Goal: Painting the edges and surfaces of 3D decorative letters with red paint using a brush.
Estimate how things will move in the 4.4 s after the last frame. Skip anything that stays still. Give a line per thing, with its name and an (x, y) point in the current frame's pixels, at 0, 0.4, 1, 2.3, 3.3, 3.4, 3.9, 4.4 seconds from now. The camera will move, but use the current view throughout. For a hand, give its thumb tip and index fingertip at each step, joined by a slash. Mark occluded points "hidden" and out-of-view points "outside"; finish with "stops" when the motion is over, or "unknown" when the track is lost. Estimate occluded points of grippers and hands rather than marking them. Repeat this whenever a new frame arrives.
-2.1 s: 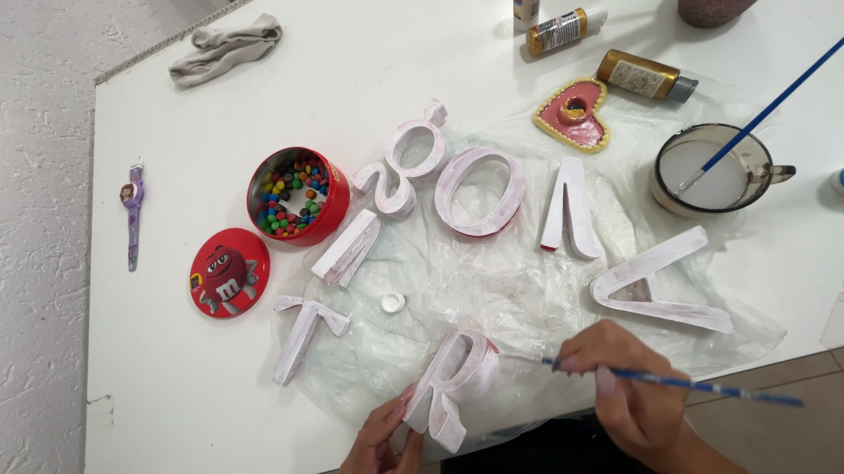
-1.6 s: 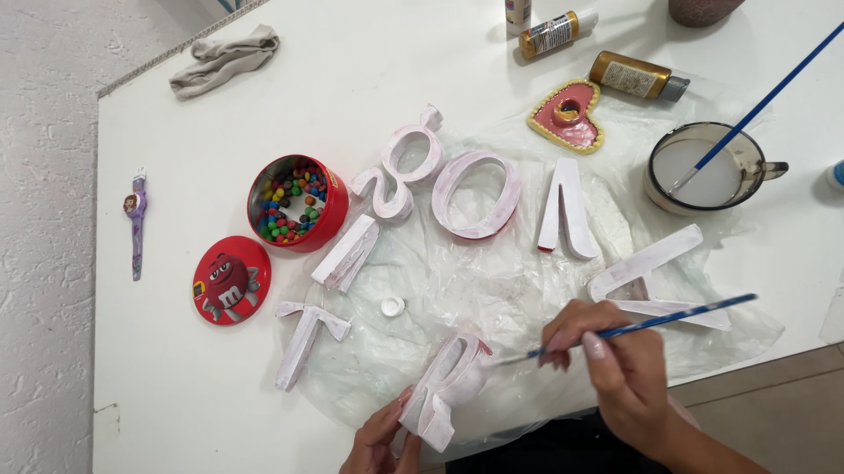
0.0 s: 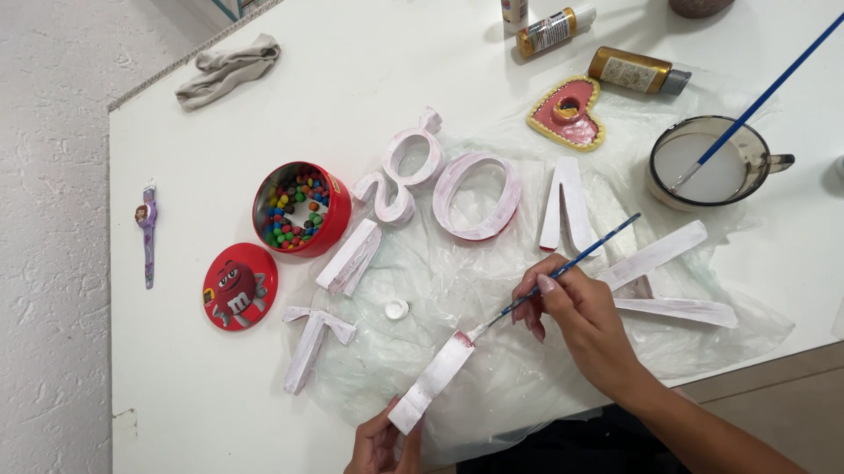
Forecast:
3D letter R, white and red: (433, 382) hidden hidden (437, 354) (477, 423) (476, 419) (463, 410) (454, 403)
thin blue paintbrush with white paint stains: (557, 273) (582, 285) (712, 316) (566, 412) (560, 418) (560, 414) (591, 443) (674, 394)
right hand: (540, 279)/(517, 298) (565, 287)/(539, 301) (695, 315)/(655, 318) outside (554, 465)/(537, 449) (542, 447)/(522, 434) (551, 467)/(540, 438) (657, 388)/(627, 383)

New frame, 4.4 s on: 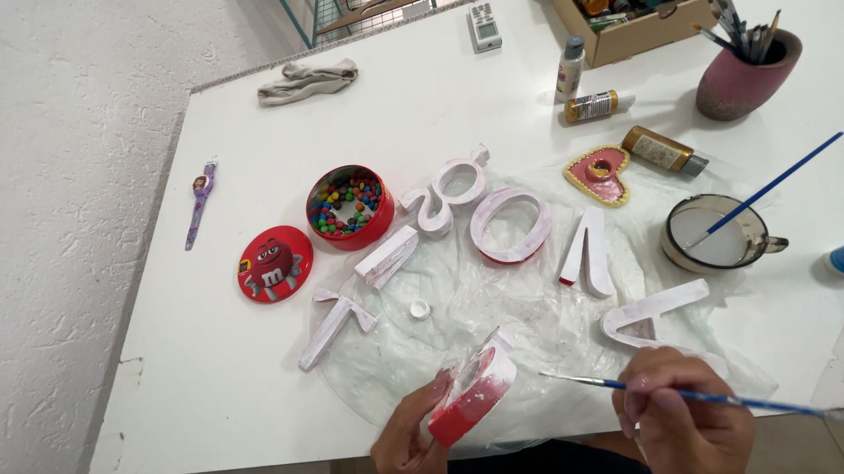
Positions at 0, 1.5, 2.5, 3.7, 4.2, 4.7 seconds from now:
thin blue paintbrush with white paint stains: (679, 394) (604, 307) (590, 342) (509, 435) (602, 379) (483, 464)
left hand: (457, 407)/(443, 386) (442, 425)/(439, 409) (444, 421)/(438, 405) (443, 420)/(437, 402) (445, 419)/(437, 404) (452, 424)/(433, 404)
right hand: (665, 386)/(638, 382) (568, 334)/(544, 345) (561, 350)/(549, 361) (510, 441)/(522, 447) (540, 387)/(531, 394) (537, 459)/outside

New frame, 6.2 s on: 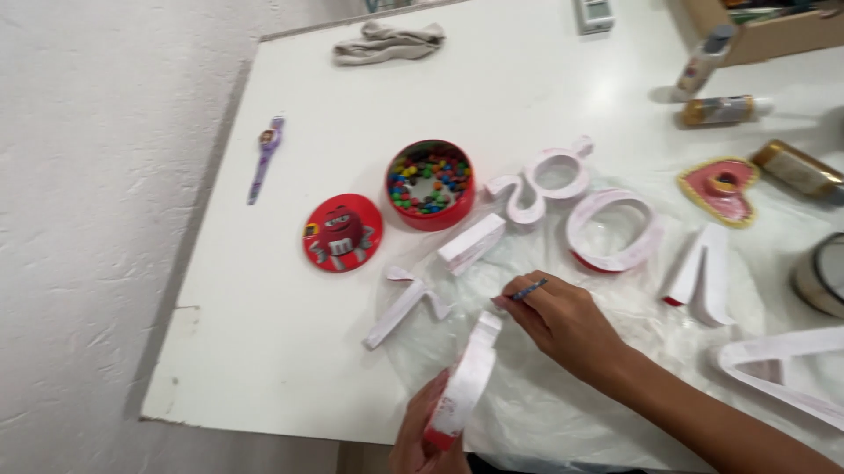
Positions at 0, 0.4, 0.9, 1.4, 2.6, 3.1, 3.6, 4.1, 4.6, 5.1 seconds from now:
3D letter R, white and red: (464, 382) (466, 380) (553, 374) (563, 377) stops
thin blue paintbrush with white paint stains: (522, 292) (563, 267) (767, 463) (814, 437) (621, 456) (631, 449) (634, 459) (633, 445) (617, 467) outside
left hand: (459, 411)/(447, 389) (460, 408)/(446, 385) (525, 397)/(524, 390) (540, 396)/(537, 391) stops
right hand: (502, 303)/(508, 303) (528, 285)/(530, 295) (668, 446)/(642, 427) (713, 429)/(683, 418) outside/(633, 456) outside/(637, 459) outside/(641, 469) outside/(638, 456) (629, 472)/(633, 464) (670, 439)/(658, 429)

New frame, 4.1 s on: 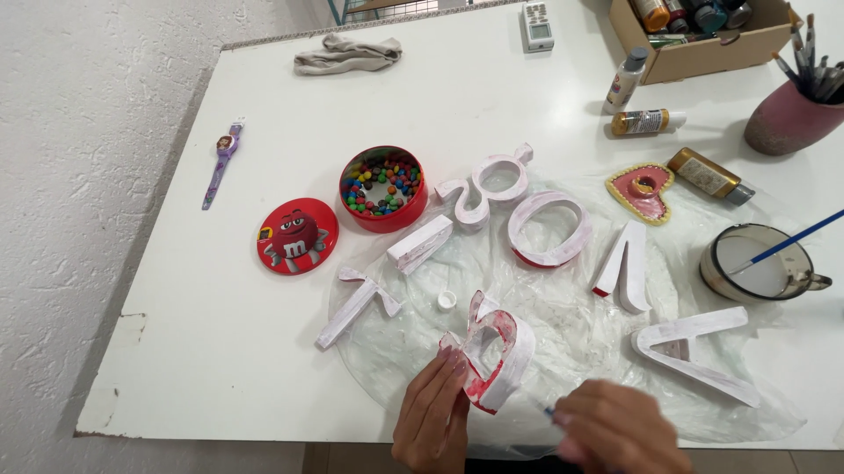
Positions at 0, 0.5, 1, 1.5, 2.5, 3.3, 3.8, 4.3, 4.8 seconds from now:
3D letter R, white and red: (491, 354) (494, 354) (494, 355) (495, 357) (492, 362) (482, 367) (473, 378) (467, 382) (441, 388)
thin blue paintbrush with white paint stains: (554, 415) (540, 436) (656, 424) (660, 422) (648, 280) (662, 386) (635, 322) (629, 289) (615, 272)
left hand: (469, 370)/(465, 369) (469, 373)/(466, 369) (471, 376)/(466, 369) (469, 378)/(466, 370) (463, 390)/(461, 373) (456, 397)/(452, 376) (458, 432)/(447, 374) (466, 387)/(470, 360) (412, 397)/(414, 373)
right hand: (556, 443)/(558, 424) (550, 439)/(554, 432) (576, 401)/(569, 394) (582, 399)/(577, 399) (606, 288)/(590, 306) (598, 376)/(582, 384) (607, 325)/(590, 344) (601, 297)/(586, 323) (590, 274)/(576, 302)

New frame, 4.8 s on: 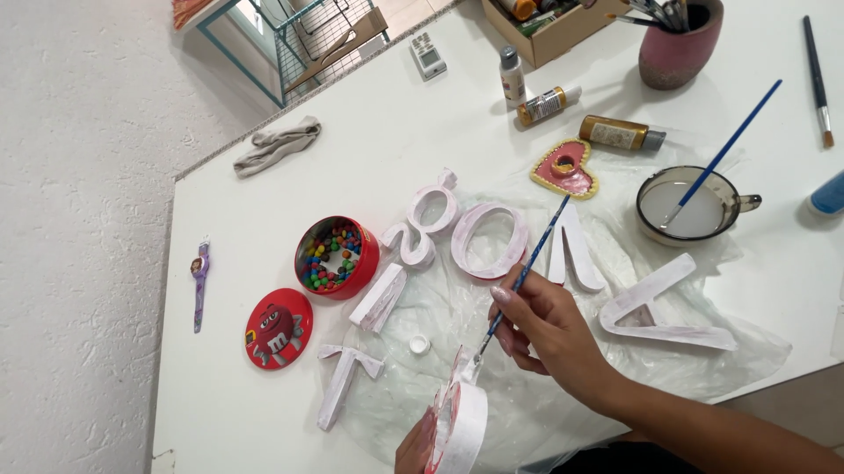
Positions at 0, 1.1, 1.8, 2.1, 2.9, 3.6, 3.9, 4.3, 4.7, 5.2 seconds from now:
3D letter R, white and red: (460, 419) hidden (444, 405) stops
thin blue paintbrush with white paint stains: (521, 279) (553, 289) (559, 455) (572, 433) outside outside outside outside outside outside
right hand: (498, 290)/(499, 319) (522, 314)/(521, 337) (478, 453)/(479, 444) (491, 445)/(494, 435) outside outside outside outside outside outside

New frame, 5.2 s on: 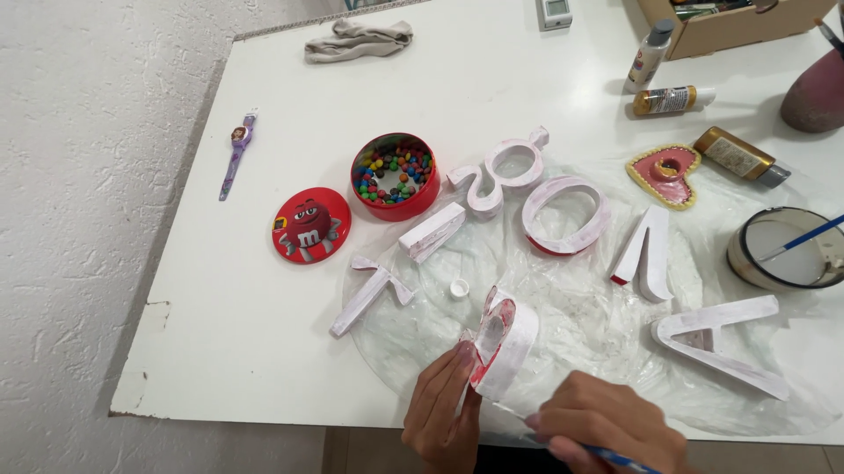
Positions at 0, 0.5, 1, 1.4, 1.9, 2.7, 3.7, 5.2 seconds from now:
3D letter R, white and red: (501, 346) (500, 345) (502, 345) (499, 346) (465, 332) (464, 363) (484, 377) (522, 329)
thin blue paintbrush with white paint stains: (600, 452) (601, 446) (615, 442) (715, 395) (732, 357) (757, 410) (719, 433) (726, 411)
left hand: (474, 361)/(471, 358) (477, 363)/(471, 358) (479, 364)/(474, 360) (481, 363)/(474, 360) (461, 368)/(441, 359) (446, 366)/(439, 332) (463, 380)/(474, 356) (535, 385)/(532, 358)
right hand: (552, 436)/(537, 418) (539, 423)/(530, 410) (526, 409)/(518, 402) (607, 348)/(591, 343) (670, 336)/(641, 331) (756, 402)/(691, 382) (631, 414)/(586, 402) (780, 428)/(725, 409)

